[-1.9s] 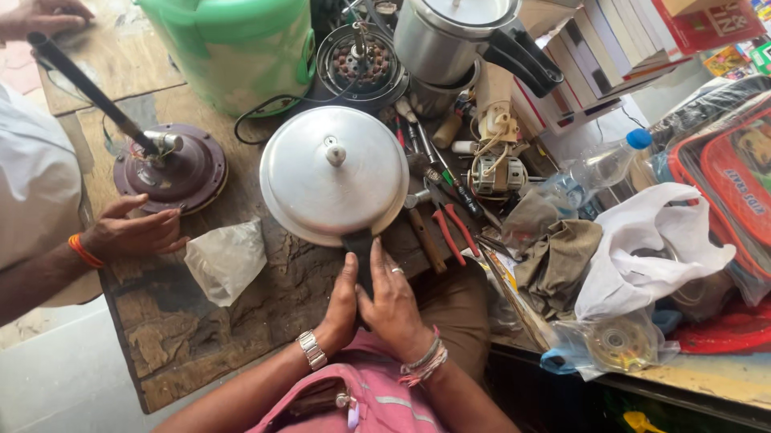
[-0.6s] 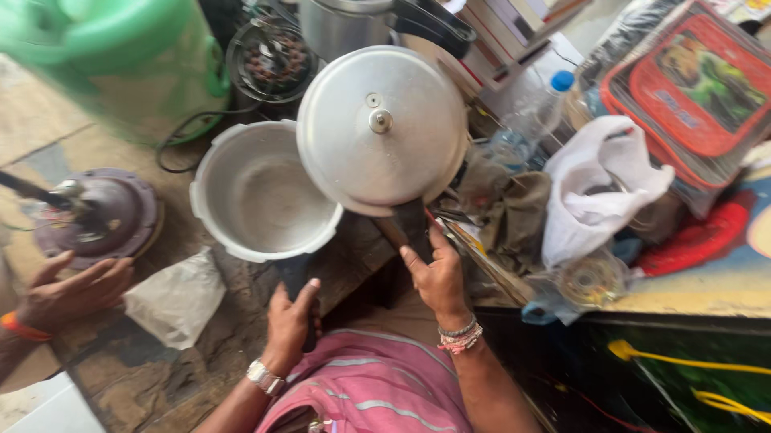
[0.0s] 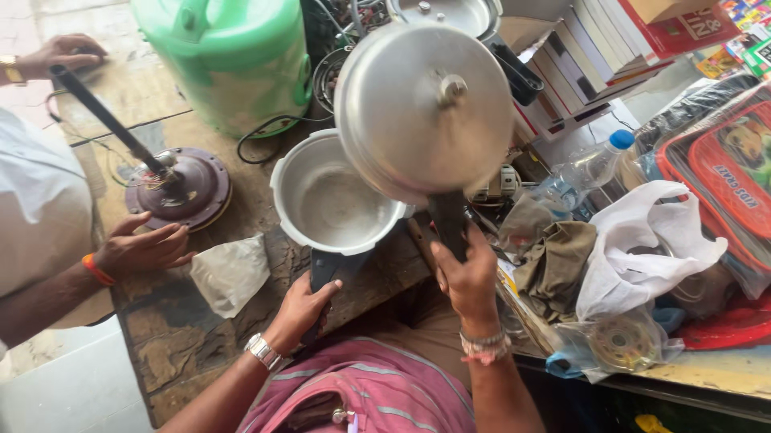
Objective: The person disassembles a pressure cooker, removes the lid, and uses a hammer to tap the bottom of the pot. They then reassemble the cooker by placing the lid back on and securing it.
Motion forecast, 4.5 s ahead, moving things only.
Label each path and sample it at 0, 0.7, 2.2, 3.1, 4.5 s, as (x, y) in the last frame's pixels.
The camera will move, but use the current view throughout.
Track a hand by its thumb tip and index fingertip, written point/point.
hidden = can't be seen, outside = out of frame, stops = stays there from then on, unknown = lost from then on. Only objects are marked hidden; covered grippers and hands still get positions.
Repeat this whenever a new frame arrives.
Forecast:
silver pressure cooker lid with black handle: (424, 111) outside (305, 74) stops
ball-peen hammer with wooden handle: (424, 241) (424, 241) (424, 241) (422, 230) (368, 188)
left hand: (339, 283)/(328, 288) (331, 294)/(325, 292) (327, 286)/(325, 298) (372, 250)/(356, 204) (309, 172)/(294, 153)
right hand: (432, 242)/(437, 224) (270, 80)/(273, 69) (431, 298)/(436, 277) (430, 259)/(439, 239) (381, 217)/(376, 178)

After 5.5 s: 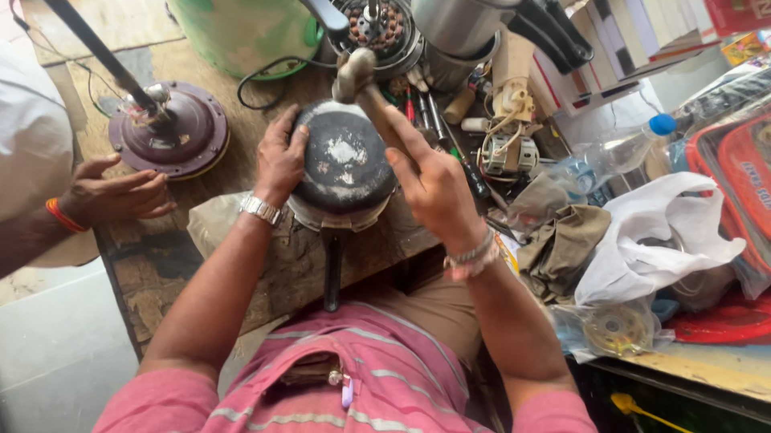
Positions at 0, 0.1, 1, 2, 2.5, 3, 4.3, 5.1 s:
ball-peen hammer with wooden handle: (375, 108) (391, 106) (425, 206) (413, 151) (398, 142) (377, 141) (418, 190) (418, 181)
left hand: (305, 130)/(296, 110) (306, 130)/(296, 109) (371, 195)/(353, 146) (313, 140)/(306, 114) (316, 140)/(307, 116) (314, 138)/(306, 114) (353, 152)/(336, 114) (351, 155)/(334, 116)
right hand: (395, 160)/(399, 117) (393, 171)/(402, 126) (428, 240)/(435, 209) (409, 205)/(430, 159) (395, 197)/(407, 153) (379, 185)/(382, 141) (425, 215)/(436, 178) (425, 212)/(432, 176)

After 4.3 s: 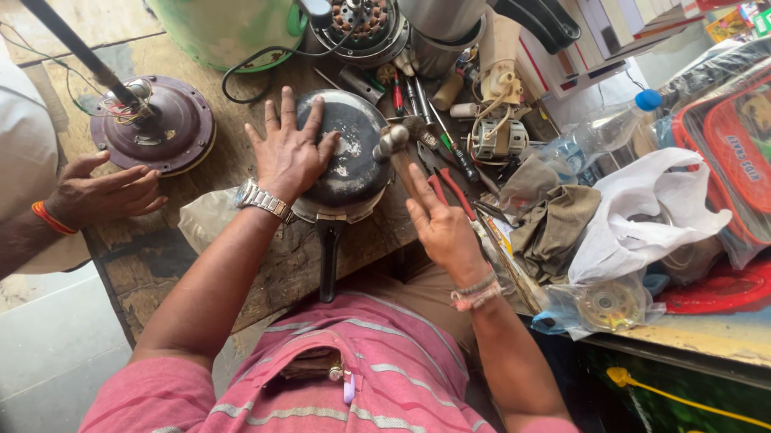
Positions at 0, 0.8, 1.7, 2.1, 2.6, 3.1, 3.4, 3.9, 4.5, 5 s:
aluminium pressure cooker pot with blackened base: (336, 153) (334, 156) (329, 156) (329, 156) (334, 152) (332, 150) (326, 151) (326, 149) (320, 131) (338, 151)
ball-peen hammer with wooden handle: (405, 171) (404, 160) (451, 174) (426, 153) (389, 122) (401, 125) (432, 211) (439, 218) stops
left hand: (338, 135)/(319, 95) (335, 138)/(316, 98) (412, 191)/(407, 143) (349, 135)/(336, 101) (325, 125)/(309, 91) (320, 126)/(307, 92) (307, 154)/(289, 120) (341, 257)/(308, 228) (349, 248)/(337, 256) (314, 242)/(352, 261)
right hand: (414, 196)/(423, 158) (413, 193)/(418, 155) (451, 206)/(460, 175) (429, 191)/(439, 154) (395, 152)/(398, 110) (409, 154)/(413, 122) (432, 233)/(438, 209) (421, 250)/(434, 223) (403, 274)/(405, 253) (400, 277)/(395, 257)

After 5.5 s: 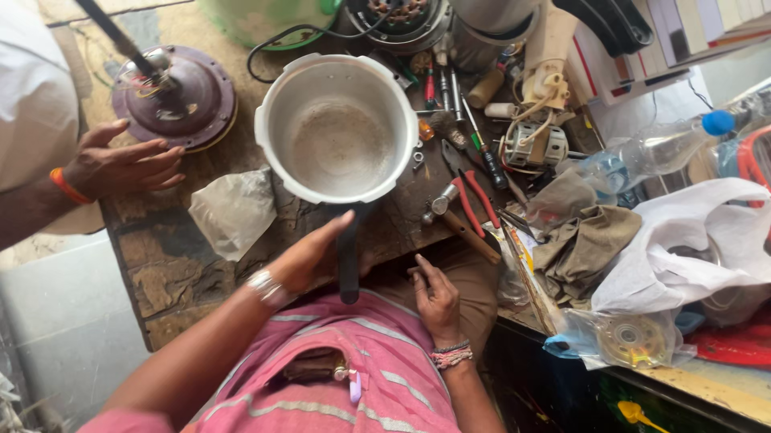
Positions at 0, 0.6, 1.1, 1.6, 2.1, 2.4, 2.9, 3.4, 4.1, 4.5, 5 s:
silver pressure cooker lid with black handle: outside outside outside outside outside outside outside (361, 108) (359, 115) stops
aluminium pressure cooker pot with blackened base: (336, 130) (339, 120) (342, 120) (362, 138) stops
left hand: (347, 215)/(364, 243) (318, 130)/(304, 137) (372, 201)/(358, 193) (399, 197)/(386, 166) outside outside (336, 120)/(332, 96) (318, 213)/(299, 182) (362, 236)/(340, 202) (358, 226)/(344, 202) (236, 140)/(247, 149)
right hand: (417, 274)/(419, 253) (419, 270)/(418, 253) (418, 265)/(415, 254) (412, 265)/(409, 255) (422, 258)/(421, 248) stops

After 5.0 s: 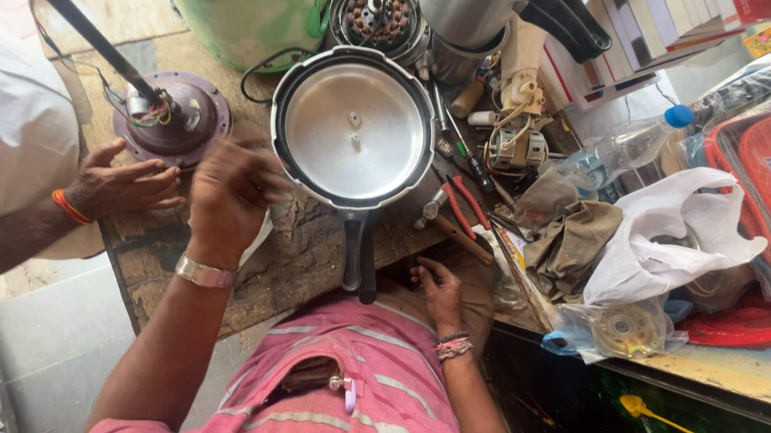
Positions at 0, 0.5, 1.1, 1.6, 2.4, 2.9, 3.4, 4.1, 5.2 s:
silver pressure cooker lid with black handle: (354, 129) (354, 129) (357, 123) (354, 125) (352, 136) (351, 141) (382, 120) (363, 134) (354, 144)
left hand: (237, 154)/(247, 162) (281, 137)/(263, 121) (294, 109)/(275, 92) (347, 197)/(338, 172) (326, 227)/(344, 235) (249, 201)/(304, 200) (380, 269)/(382, 259) (381, 264)/(379, 246) (332, 98)/(315, 78)
right hand: (421, 268)/(419, 260) (422, 267)/(419, 258) (421, 264)/(418, 256) (420, 267)/(416, 259) (369, 244)/(349, 232) (372, 222)/(368, 241) (435, 219)/(457, 173) (394, 231)/(420, 184) (447, 221)/(459, 139)

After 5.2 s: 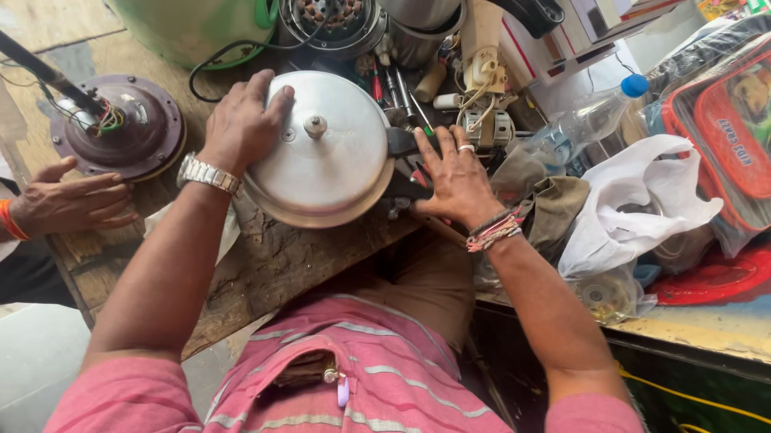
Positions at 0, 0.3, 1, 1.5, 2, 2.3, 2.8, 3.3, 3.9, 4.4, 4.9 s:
silver pressure cooker lid with black handle: (313, 144) (306, 145) (312, 153) (323, 159) (332, 175) (357, 245) (393, 266) (357, 224) (300, 155) (289, 128) (294, 120)
aluminium pressure cooker pot with blackened base: (319, 168) (312, 169) (319, 173) (329, 179) (334, 195) (356, 260) (401, 271) (414, 216) (360, 143) (346, 116) (349, 110)
left hand: (284, 100)/(265, 81) (283, 89)/(269, 78) (284, 215)/(236, 175) (291, 204)/(240, 163) (283, 263)/(252, 188) (277, 308)/(279, 224) (290, 279)/(315, 216) (327, 158)/(346, 114) (246, 118)/(220, 84) (311, 173)/(263, 100) (312, 166)/(273, 102)
right hand: (416, 211)/(417, 129) (419, 191)/(415, 146) (426, 184)/(427, 160) (345, 292)/(353, 284) (384, 273)/(381, 269) (426, 261)/(411, 252) (481, 274)/(442, 257) (428, 272)/(462, 202) (378, 186)/(422, 148) (373, 163)/(397, 135) (364, 170)/(369, 168)

